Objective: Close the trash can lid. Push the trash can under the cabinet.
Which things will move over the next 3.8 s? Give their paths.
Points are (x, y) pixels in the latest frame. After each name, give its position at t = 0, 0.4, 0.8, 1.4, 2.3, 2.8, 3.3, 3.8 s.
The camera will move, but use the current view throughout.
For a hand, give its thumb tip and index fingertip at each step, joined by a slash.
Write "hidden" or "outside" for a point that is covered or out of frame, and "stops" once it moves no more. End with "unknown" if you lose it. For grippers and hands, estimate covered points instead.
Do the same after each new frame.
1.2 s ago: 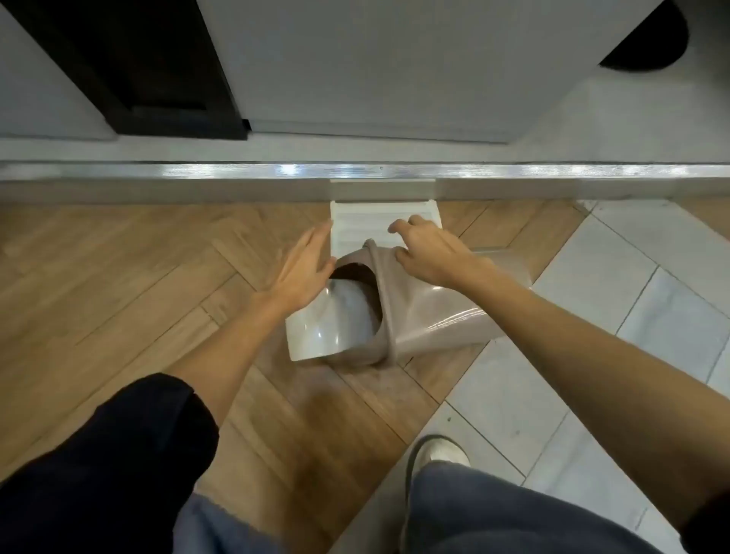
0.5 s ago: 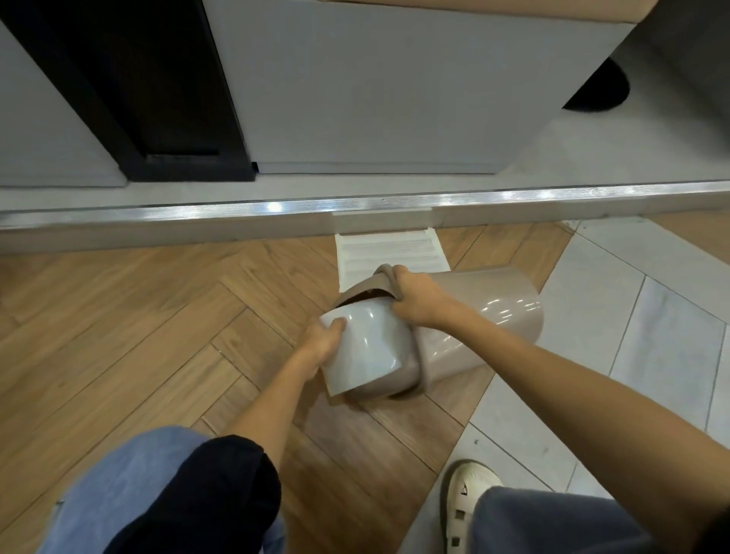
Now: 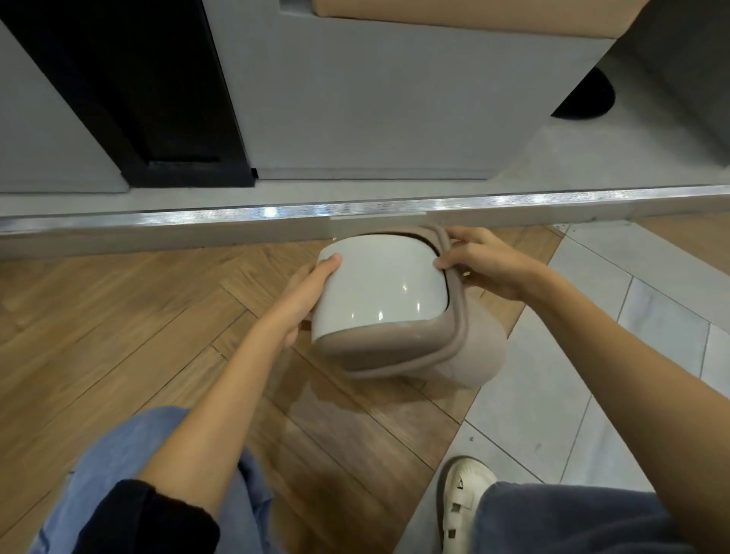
beige trash can with white swing lid: (405, 311) (420, 298) (427, 312) (423, 315) (421, 274) (414, 248) (413, 215) (413, 195)
left hand: (337, 253)/(337, 264) (401, 223)/(385, 218) (444, 255)/(434, 214) (391, 289)/(337, 278) (390, 239)/(354, 224) (379, 204)/(355, 200) (379, 167)/(359, 171) (377, 150)/(359, 156)
right hand: (436, 266)/(423, 241) (489, 285)/(480, 263) (491, 358)/(493, 320) (498, 260)/(476, 275) (488, 235)/(469, 261) (479, 201)/(460, 227) (473, 165)/(457, 194) (469, 145)/(454, 175)

